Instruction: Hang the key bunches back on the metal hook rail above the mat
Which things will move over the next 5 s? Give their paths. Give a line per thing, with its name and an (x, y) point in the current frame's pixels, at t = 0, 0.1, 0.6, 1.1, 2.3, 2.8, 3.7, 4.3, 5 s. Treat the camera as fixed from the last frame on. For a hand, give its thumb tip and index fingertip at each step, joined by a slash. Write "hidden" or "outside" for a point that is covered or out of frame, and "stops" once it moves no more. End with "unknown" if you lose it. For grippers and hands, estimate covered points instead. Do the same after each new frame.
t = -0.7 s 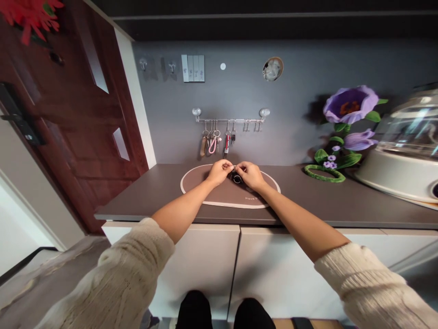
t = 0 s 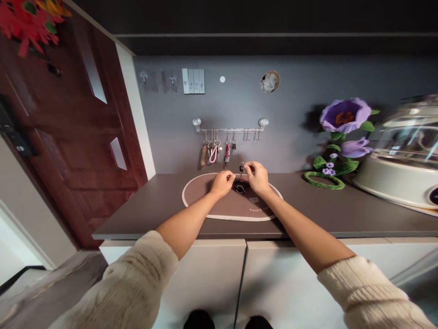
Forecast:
small black key on ring: (242, 169) (242, 167) (245, 150) (247, 144) (245, 147) stops
left hand: (234, 176)/(235, 179) (234, 177)/(236, 180) (233, 176)/(234, 180) (233, 175)/(234, 180) (231, 177)/(232, 178) (233, 179)/(232, 181) (239, 188)/(239, 188) (240, 181)/(239, 182) (241, 178)/(238, 177)
right hand: (246, 165)/(244, 167) (247, 163)/(244, 165) (249, 146)/(247, 148) (250, 139)/(248, 140) (248, 158)/(246, 160) (246, 182)/(244, 183) (246, 185)/(245, 186) (245, 178)/(243, 182) (242, 180)/(242, 181)

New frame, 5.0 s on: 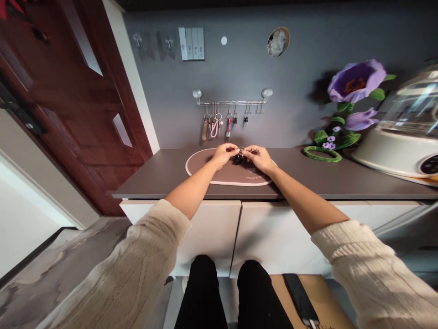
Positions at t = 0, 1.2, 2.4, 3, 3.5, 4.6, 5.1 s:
key bunch with dark brown strap: (240, 156) (252, 149) (253, 126) (252, 129) (248, 129) stops
left hand: (241, 150)/(238, 150) (237, 149)/(236, 153) (236, 149)/(236, 154) (236, 149)/(235, 153) (233, 148)/(234, 151) (237, 157)/(236, 156) (231, 152)/(233, 155)
right hand: (242, 151)/(242, 153) (256, 137)/(254, 140) (257, 110)/(257, 113) (256, 114)/(255, 118) (257, 124)/(254, 125) (246, 153)/(242, 153) (247, 153)/(243, 153)

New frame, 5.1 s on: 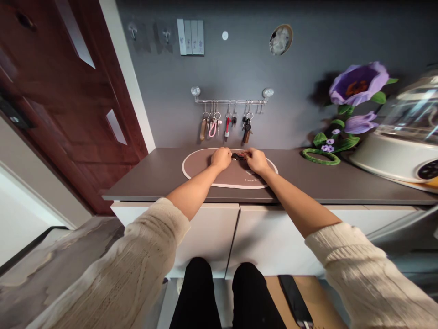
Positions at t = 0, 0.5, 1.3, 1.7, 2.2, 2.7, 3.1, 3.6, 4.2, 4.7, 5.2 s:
key bunch with black fob: (236, 156) (235, 153) (236, 149) (240, 152) (247, 147) (254, 134) (255, 128) (260, 121) (258, 121) (257, 123) (256, 124)
right hand: (246, 154)/(242, 154) (242, 153)/(240, 153) (245, 148)/(243, 151) (249, 145)/(246, 148) (253, 141)/(251, 144) (259, 129)/(257, 133) (261, 120)/(259, 124) (267, 114)/(264, 117) (265, 112)/(262, 115) (263, 116)/(260, 118) (261, 123)/(258, 126)

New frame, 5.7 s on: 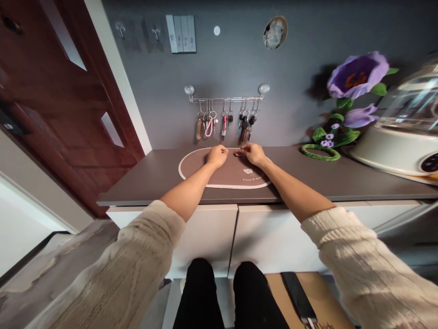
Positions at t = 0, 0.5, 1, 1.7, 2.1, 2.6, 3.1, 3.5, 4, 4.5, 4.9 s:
key with red tag: (239, 154) (239, 154) (238, 157) (236, 155) (234, 153) (238, 149) (251, 134) (262, 122) stops
right hand: (242, 151)/(240, 150) (239, 152)/(237, 152) (238, 151)/(238, 152) (236, 146)/(237, 148) (235, 147)/(236, 148) (240, 142)/(241, 144) (253, 128)/(255, 130) (263, 116)/(266, 119) (265, 113)/(265, 110) (261, 113)/(263, 111) (261, 118)/(261, 116)

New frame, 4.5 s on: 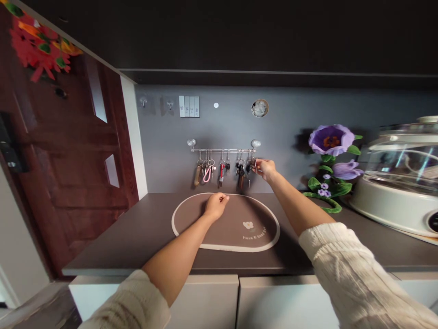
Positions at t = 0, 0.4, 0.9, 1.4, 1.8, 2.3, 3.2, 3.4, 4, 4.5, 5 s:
key bunch with dark brown strap: (241, 175) (241, 175) (241, 175) (241, 175) (241, 175) (241, 175) (246, 165) (247, 157) (242, 210) (239, 212) (239, 212)
key bunch with black fob: (248, 170) (248, 170) (248, 170) (248, 170) (248, 170) (248, 170) (250, 161) (250, 152) (230, 207) hidden hidden
key with red tag: (254, 167) (254, 168) (253, 170) (253, 170) (253, 170) (253, 170) (256, 159) (255, 150) (238, 177) (224, 198) (224, 198)
key bunch with tan strap: (198, 174) (198, 174) (198, 174) (198, 174) (198, 174) (198, 174) (202, 161) (206, 151) hidden hidden hidden
key bunch with pink loop: (208, 173) (208, 173) (208, 173) (208, 173) (208, 173) (208, 173) (208, 162) (211, 152) (202, 212) (205, 220) (206, 219)
key bunch with red-pink charm: (222, 172) (222, 172) (222, 172) (222, 172) (222, 172) (222, 172) (222, 172) (222, 172) (222, 172) (222, 168) (225, 155)
small black key on ring: (228, 166) (228, 166) (228, 166) (228, 166) (228, 166) (228, 166) (228, 166) (228, 166) (228, 166) (227, 165) (231, 153)
left hand: (228, 197)/(228, 201) (227, 196)/(227, 201) (226, 195)/(215, 178) (210, 226)/(195, 189) (209, 221)/(192, 187) (206, 176)/(194, 167) (215, 161)/(206, 159) (218, 152)/(210, 149) (215, 212)/(214, 196) (213, 202)/(212, 197) (211, 199)/(211, 201)
right hand: (254, 163)/(255, 161) (254, 166)/(254, 165) (249, 181)/(256, 168) (245, 224)/(255, 186) (243, 218)/(251, 185) (245, 172)/(259, 162) (243, 161)/(258, 153) (242, 153)/(256, 144) (235, 207)/(229, 194) (218, 167)/(226, 163) (226, 153)/(226, 151)

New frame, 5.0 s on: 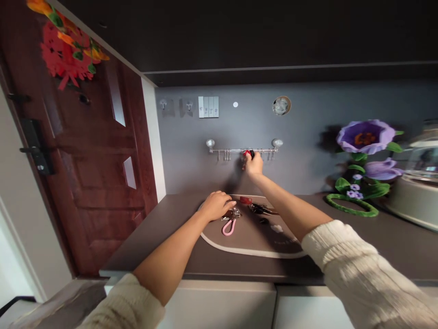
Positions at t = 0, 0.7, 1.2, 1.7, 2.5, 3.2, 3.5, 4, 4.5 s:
key bunch with red-pink charm: (246, 156) (247, 205) hidden hidden hidden hidden hidden hidden hidden
left hand: (235, 202)/(233, 203) (237, 202)/(236, 197) (221, 186)/(217, 213) (217, 189)/(213, 214) (230, 210)/(230, 212) (232, 195)/(230, 196) (235, 191)/(235, 191) (237, 194)/(235, 189) (237, 195)/(236, 200)
right hand: (247, 153)/(246, 152) (255, 204)/(249, 200) (279, 187)/(287, 214) (285, 190)/(290, 218) (242, 199)/(240, 194) (241, 202)/(236, 199) (237, 202)/(237, 199) (242, 195)/(240, 197) (247, 190)/(243, 194)

